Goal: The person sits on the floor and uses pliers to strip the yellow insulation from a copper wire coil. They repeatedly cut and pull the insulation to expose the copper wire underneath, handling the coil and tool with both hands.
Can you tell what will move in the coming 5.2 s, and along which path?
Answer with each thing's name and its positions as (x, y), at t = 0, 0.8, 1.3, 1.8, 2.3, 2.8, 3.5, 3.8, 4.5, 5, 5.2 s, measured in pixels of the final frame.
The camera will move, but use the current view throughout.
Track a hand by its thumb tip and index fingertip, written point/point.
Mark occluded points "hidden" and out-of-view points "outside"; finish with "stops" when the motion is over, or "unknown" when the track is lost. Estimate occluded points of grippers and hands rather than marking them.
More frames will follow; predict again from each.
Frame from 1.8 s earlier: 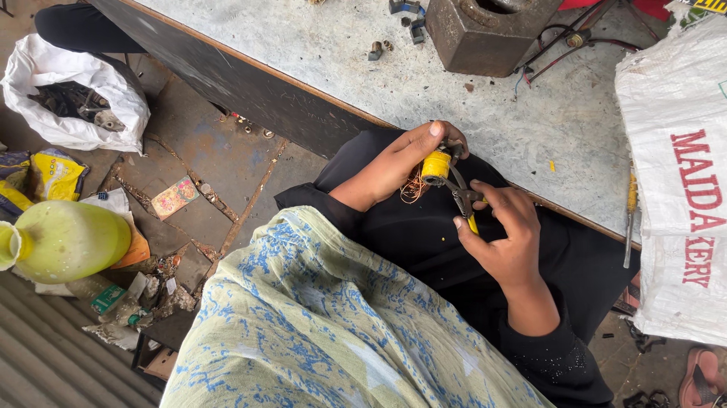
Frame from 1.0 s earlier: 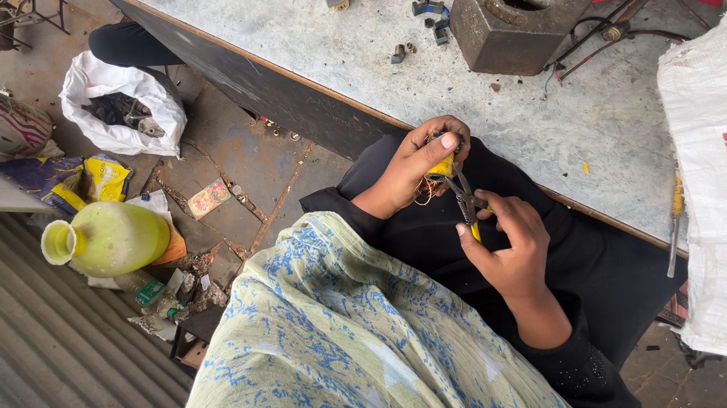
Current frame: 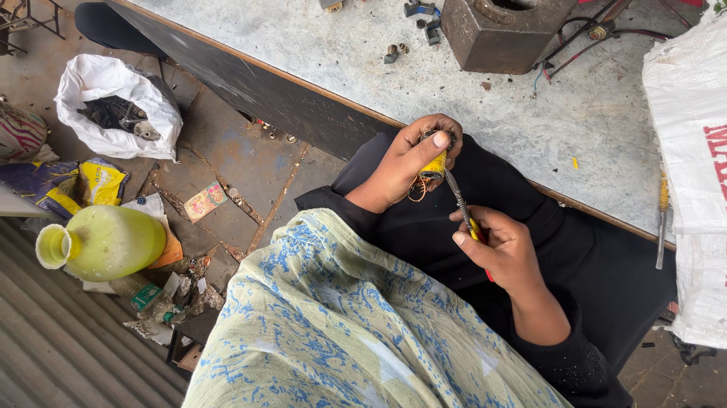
red and yellow handled pliers: (466, 213) (460, 203) (514, 173) (565, 109) stops
yellow-wrapped copper coil assembly: (434, 163) (437, 166) (446, 159) (484, 161) (492, 177) (494, 172) (500, 171) (500, 174) (497, 175) (483, 174) (484, 178)
left hand: (444, 133)/(459, 139) (434, 135)/(462, 148) (422, 127)/(462, 132) (491, 181)/(496, 139) (495, 189)/(510, 159) (494, 175)/(510, 154) (497, 166)/(511, 151) (498, 169)/(512, 155) (492, 180)/(504, 147) (484, 196)/(492, 150) (477, 198)/(495, 165)
right hand: (456, 238)/(455, 216) (456, 222)/(471, 197) (502, 194)/(523, 159) (502, 174)/(500, 164) (513, 193)/(511, 184) (513, 193)/(517, 187) (520, 191)/(526, 192) (517, 192)/(526, 196) (504, 191)/(521, 175) (490, 191)/(512, 176) (494, 190)/(516, 179)

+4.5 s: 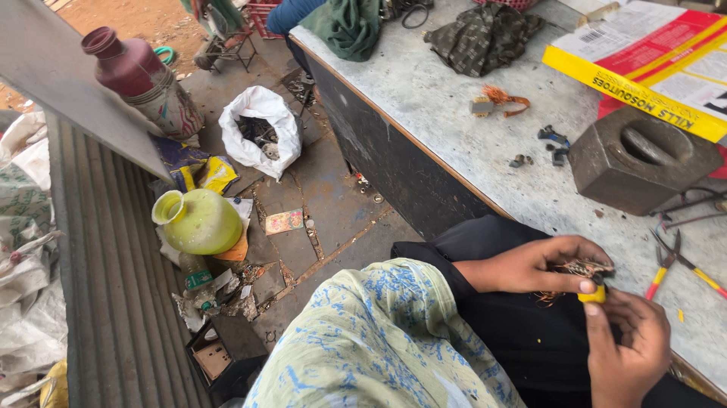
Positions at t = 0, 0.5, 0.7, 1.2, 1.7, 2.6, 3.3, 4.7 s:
yellow-wrapped copper coil assembly: (591, 284) (578, 278) (578, 282) (580, 290) (572, 284) (555, 293) (552, 292) (575, 284)
left hand: (586, 286)/(604, 263) (574, 297)/(596, 259) (566, 297)/(596, 273) (559, 296)/(597, 284) (559, 282)/(592, 264) (541, 286)/(577, 290) (548, 280)/(585, 287) (564, 298)/(581, 269)
right hand: (592, 302)/(615, 294) (577, 297)/(607, 291) (581, 298)/(611, 295) (599, 304)/(610, 294) (590, 308)/(598, 302) (570, 312)/(578, 306) (554, 305)/(570, 311) (585, 297)/(600, 297)

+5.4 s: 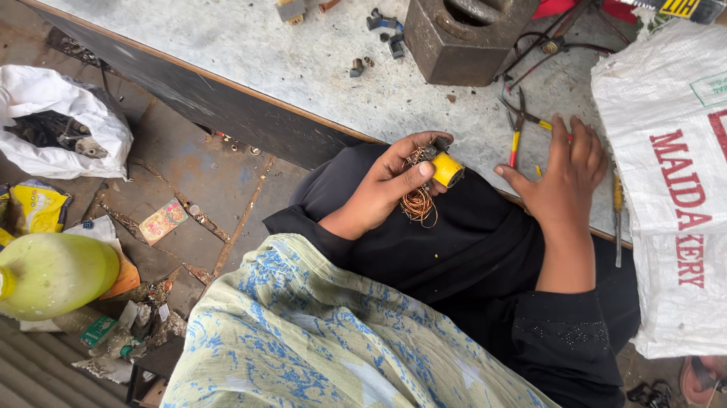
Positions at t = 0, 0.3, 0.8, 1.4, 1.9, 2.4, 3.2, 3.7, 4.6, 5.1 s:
red and yellow handled pliers: (523, 117) (516, 128) (522, 163) (428, 215) (424, 215) (418, 218) (429, 238) (429, 238) (428, 239) (436, 239)
yellow-wrapped copper coil assembly: (441, 168) (424, 156) (411, 164) (408, 179) stops
left hand: (428, 166)/(447, 139) (406, 143)/(432, 130) (400, 135)/(437, 140) (403, 144)/(436, 160) (421, 147)/(435, 163) (418, 142)/(435, 160) (408, 138)/(440, 153) (408, 138)/(440, 152) (404, 138)/(437, 150) (406, 144)/(444, 153)
right hand: (499, 172)/(557, 120) (501, 195)/(555, 141) (519, 211)/(540, 166) (437, 250)/(451, 193) (438, 243)/(450, 198) (442, 240)/(448, 202) (455, 293)/(425, 240) (462, 293)/(424, 240) (470, 287)/(423, 239) (480, 289)/(430, 246)

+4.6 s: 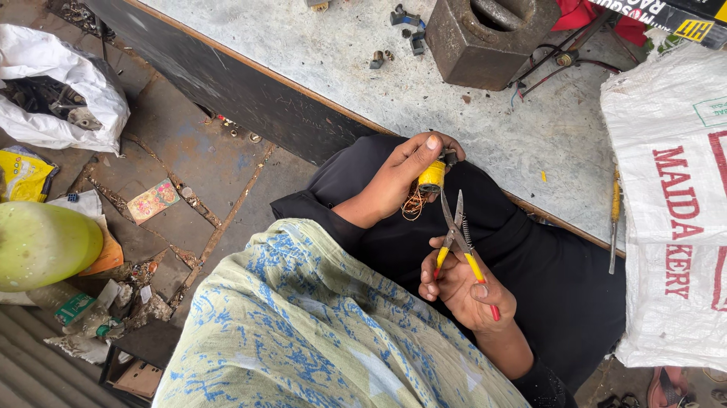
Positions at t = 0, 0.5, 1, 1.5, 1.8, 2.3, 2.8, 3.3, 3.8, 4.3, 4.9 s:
red and yellow handled pliers: (456, 236) (459, 237) (451, 240) (447, 236) (443, 233) (445, 229) (454, 220) (445, 221) (443, 227) (445, 229) (445, 234)
yellow-wrapped copper coil assembly: (432, 175) (434, 177) (426, 175) (427, 175) (427, 175) (432, 183) (428, 188) stops
left hand: (432, 137)/(459, 154) (433, 144)/(466, 157) (445, 165)/(457, 153) (444, 164)/(457, 151) (447, 159)/(457, 150) (448, 168)/(460, 161) (427, 151)/(457, 167) (422, 146)/(457, 167) (433, 153)/(453, 167) (430, 157)/(451, 170) (430, 148)/(457, 176)
right hand: (479, 291)/(433, 240) (488, 293)/(439, 247) (454, 290)/(439, 236) (462, 289)/(428, 239) (443, 287)/(430, 233) (439, 251)/(461, 224) (446, 253)/(474, 212) (439, 255)/(463, 209) (440, 259)/(456, 217) (449, 257)/(462, 222) (436, 262)/(443, 225)

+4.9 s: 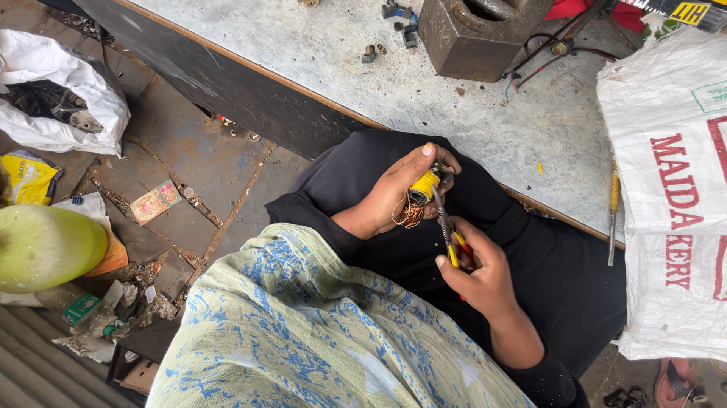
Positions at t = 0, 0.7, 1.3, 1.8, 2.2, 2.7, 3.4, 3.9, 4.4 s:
red and yellow handled pliers: (446, 230) (449, 228) (443, 226) (446, 227) (454, 236) (508, 206) (468, 234) (463, 237) (462, 238)
yellow-wrapped copper coil assembly: (425, 185) (413, 173) (420, 183) (422, 187) (436, 208) (435, 195) (439, 173) (436, 196) (435, 205)
left hand: (426, 144)/(455, 171) (404, 132)/(442, 156) (427, 150)/(451, 161) (428, 154)/(449, 162) (447, 181)/(461, 186) (423, 169)/(450, 162) (428, 162)/(449, 138) (423, 172)/(451, 162) (442, 186)/(453, 176)
right hand: (439, 259)/(444, 221) (441, 255)/(457, 215) (441, 248)/(455, 212) (443, 257)/(455, 222) (446, 264)/(460, 223) (493, 237)/(518, 190) (456, 268)/(475, 219) (454, 273)/(464, 222) (458, 278)/(466, 230)

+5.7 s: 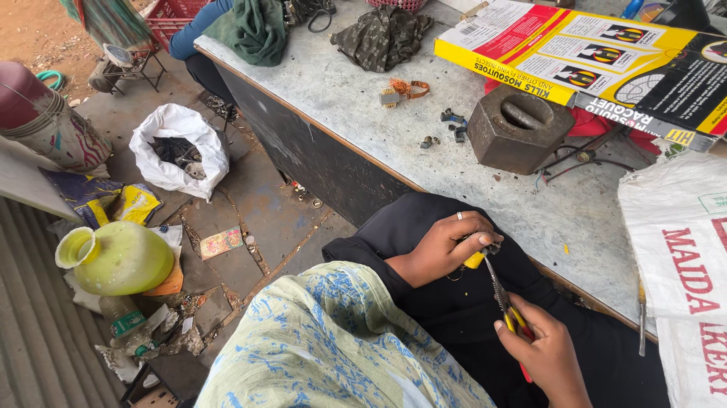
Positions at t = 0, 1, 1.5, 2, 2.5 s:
red and yellow handled pliers: (503, 299) (580, 216) stops
yellow-wrapped copper coil assembly: (476, 256) (499, 212) (507, 243) (503, 235) (501, 224)
left hand: (488, 240)/(496, 239) (502, 218)/(513, 189) (501, 257)/(526, 225) (498, 242)/(521, 209) (494, 223)/(517, 201)
right hand: (497, 325)/(503, 296) (510, 228)/(509, 217) (512, 255)/(514, 242) (505, 251)/(518, 244) (500, 241)/(516, 231)

